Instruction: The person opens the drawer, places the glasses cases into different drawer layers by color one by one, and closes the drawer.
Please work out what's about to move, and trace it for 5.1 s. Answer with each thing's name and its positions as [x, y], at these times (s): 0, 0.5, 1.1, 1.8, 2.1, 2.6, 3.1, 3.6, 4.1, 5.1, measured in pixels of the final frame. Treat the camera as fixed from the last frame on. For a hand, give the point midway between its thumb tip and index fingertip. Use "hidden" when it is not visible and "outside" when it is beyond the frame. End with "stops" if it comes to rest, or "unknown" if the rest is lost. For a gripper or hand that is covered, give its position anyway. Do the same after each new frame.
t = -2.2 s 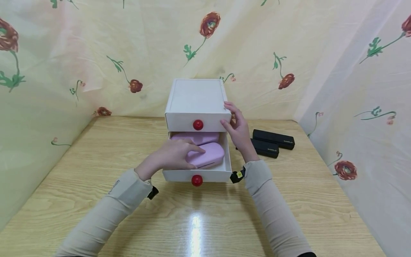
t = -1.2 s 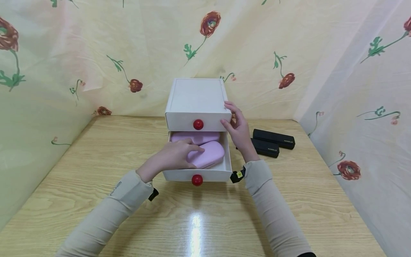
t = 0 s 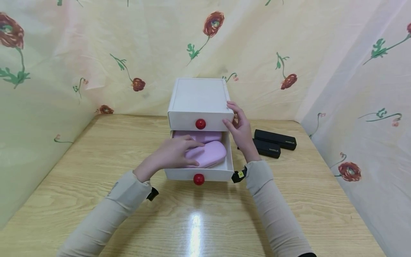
left hand: [208, 157] [207, 157] [204, 155] [198, 164] [197, 169] [199, 176] [198, 183] [199, 183] [204, 186] [205, 181]

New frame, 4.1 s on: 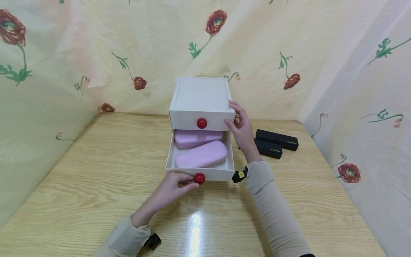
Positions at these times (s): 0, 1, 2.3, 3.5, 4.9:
white drawer with red knob: [200, 173] [201, 169] [201, 152] [201, 149] [200, 142]
left hand: [206, 186] [207, 181] [207, 162] [208, 157] [208, 149]

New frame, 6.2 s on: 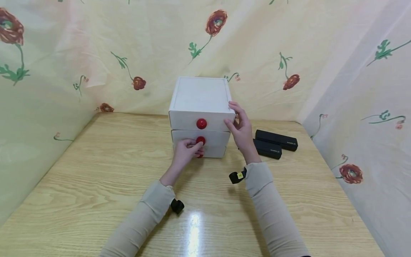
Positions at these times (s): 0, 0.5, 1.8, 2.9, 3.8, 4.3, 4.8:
left hand: [209, 144] [208, 144] [185, 121] [179, 111] stops

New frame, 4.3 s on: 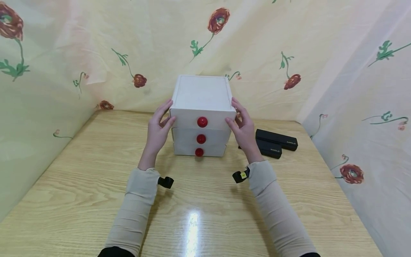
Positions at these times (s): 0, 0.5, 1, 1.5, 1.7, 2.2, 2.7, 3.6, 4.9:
right hand: [235, 109] [238, 109] [244, 115] [240, 128] [233, 136] [219, 151] [213, 155] [206, 152] [205, 153]

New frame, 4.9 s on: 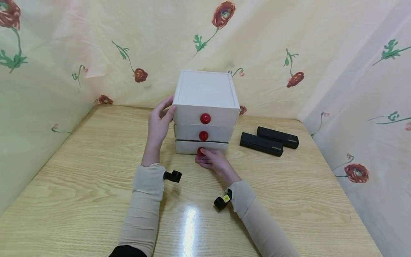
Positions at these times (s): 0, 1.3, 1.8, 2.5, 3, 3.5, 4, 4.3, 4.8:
white drawer with red knob: [202, 148] [202, 154] [203, 155] [203, 159] [200, 167] [200, 174] [200, 177] stops
right hand: [207, 151] [207, 161] [208, 163] [207, 168] [205, 178] [205, 185] [205, 190] [204, 192] [203, 193]

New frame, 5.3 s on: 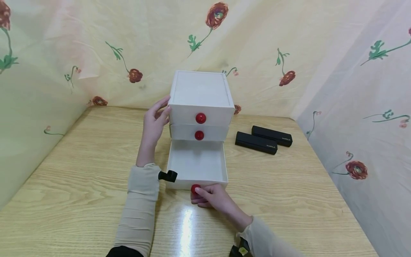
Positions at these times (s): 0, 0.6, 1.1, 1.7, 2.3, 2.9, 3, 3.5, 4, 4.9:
right hand: [200, 192] [200, 195] [200, 195] [209, 196] [220, 197] [229, 198] [232, 198] [238, 196] [243, 188] [253, 167]

